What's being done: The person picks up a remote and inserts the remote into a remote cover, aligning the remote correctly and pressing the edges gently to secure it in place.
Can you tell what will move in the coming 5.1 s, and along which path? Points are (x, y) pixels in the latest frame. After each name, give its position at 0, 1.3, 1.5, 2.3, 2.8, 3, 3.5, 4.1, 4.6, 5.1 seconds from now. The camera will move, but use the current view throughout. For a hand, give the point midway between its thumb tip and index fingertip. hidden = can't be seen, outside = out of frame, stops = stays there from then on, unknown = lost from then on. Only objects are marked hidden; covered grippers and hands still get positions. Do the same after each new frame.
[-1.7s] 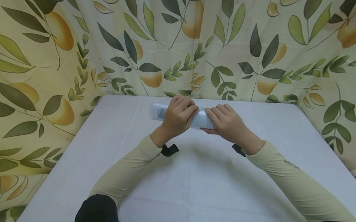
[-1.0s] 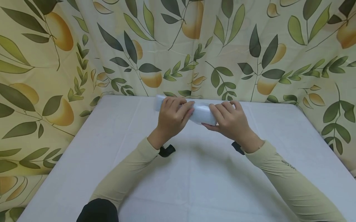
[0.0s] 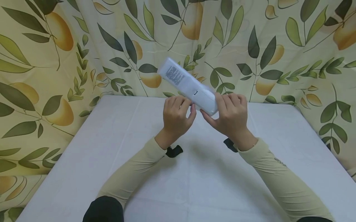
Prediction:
white remote control: (189, 87) (192, 94) (193, 99) (192, 103) (192, 107) (191, 109) (193, 114) (196, 116) (196, 107) (196, 101)
translucent silicone remote cover: (191, 90) (194, 96) (194, 101) (194, 106) (194, 108) (194, 111) (196, 116) (198, 117) (199, 108) (198, 103)
left hand: (198, 104) (196, 96) (194, 94) (191, 97) (193, 101) (192, 102) (195, 111) (198, 115) (201, 107) (206, 116)
right hand: (216, 101) (219, 104) (219, 109) (216, 111) (220, 113) (219, 114) (221, 119) (220, 123) (222, 117) (221, 113)

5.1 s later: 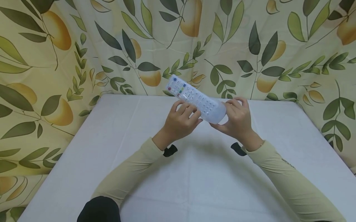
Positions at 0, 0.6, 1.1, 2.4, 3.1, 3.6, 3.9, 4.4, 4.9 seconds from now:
white remote control: (196, 99) (195, 99) (193, 98) (186, 115) (183, 122) (185, 120) (188, 120) stops
translucent silicone remote cover: (198, 101) (198, 101) (196, 100) (190, 117) (186, 123) (189, 122) (192, 121) (194, 120) (191, 124)
left hand: (206, 115) (208, 117) (212, 119) (208, 111) (211, 114) (207, 114) (203, 117) (194, 116) (192, 111)
right hand: (221, 111) (219, 112) (216, 110) (216, 119) (210, 129) (212, 125) (217, 122) stops

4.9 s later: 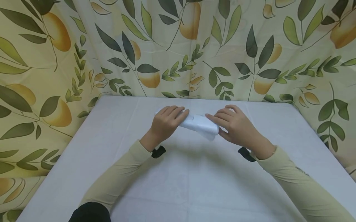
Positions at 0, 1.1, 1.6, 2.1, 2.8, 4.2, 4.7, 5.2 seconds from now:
white remote control: (188, 121) (190, 116) (189, 115) (190, 119) (187, 124) (186, 130) stops
translucent silicone remote cover: (190, 125) (193, 120) (191, 119) (192, 122) (189, 127) (189, 132) stops
left hand: (191, 112) (196, 117) (194, 117) (195, 121) (191, 125) (192, 130) (191, 132) (192, 133)
right hand: (218, 123) (220, 125) (218, 127) (220, 132) (220, 133) (230, 138) (226, 137) (226, 137)

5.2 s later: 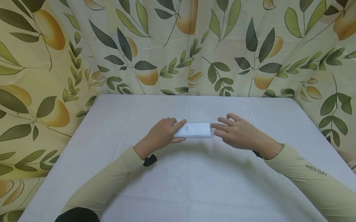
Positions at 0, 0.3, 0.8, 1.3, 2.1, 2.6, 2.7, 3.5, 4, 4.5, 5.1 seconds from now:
white remote control: (185, 130) (186, 130) (188, 132) (190, 133) (188, 129) (192, 130) (192, 130) (192, 129) (192, 126) (192, 122) (195, 118)
translucent silicone remote cover: (187, 131) (188, 132) (189, 134) (191, 135) (189, 130) (193, 131) (193, 131) (194, 130) (193, 128) (193, 124) (195, 120)
left hand: (191, 131) (192, 130) (194, 132) (197, 134) (195, 129) (200, 131) (201, 131) (202, 125) (204, 122) (203, 120) (200, 114)
right hand: (226, 134) (222, 138) (221, 143) (219, 142) (212, 130) (211, 132) (211, 133) (214, 131) (214, 130) (215, 128) (209, 124)

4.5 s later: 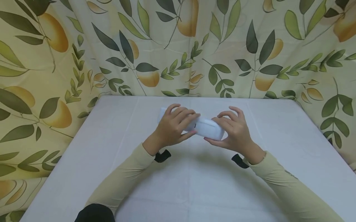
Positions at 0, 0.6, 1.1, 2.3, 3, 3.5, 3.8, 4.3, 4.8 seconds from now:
white remote control: (192, 123) (195, 120) (200, 115) (201, 112) (194, 113) (194, 113) (195, 119) (195, 124) (193, 125)
translucent silicone remote cover: (194, 125) (196, 121) (201, 116) (202, 113) (195, 114) (195, 114) (196, 120) (196, 125) (194, 126)
left hand: (203, 121) (200, 115) (191, 104) (199, 114) (197, 111) (188, 104) (202, 116) (199, 121) (199, 121)
right hand: (216, 129) (209, 126) (212, 122) (211, 118) (210, 119) (212, 123) (214, 124) (217, 122) (217, 120)

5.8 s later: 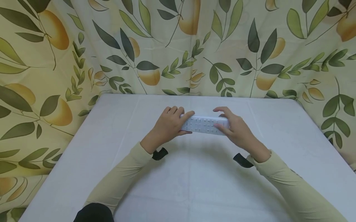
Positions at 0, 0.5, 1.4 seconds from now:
white remote control: (199, 124) (199, 117) (195, 101)
translucent silicone remote cover: (200, 125) (201, 117) (195, 102)
left hand: (199, 122) (190, 114) (187, 102)
right hand: (218, 119) (223, 120) (218, 102)

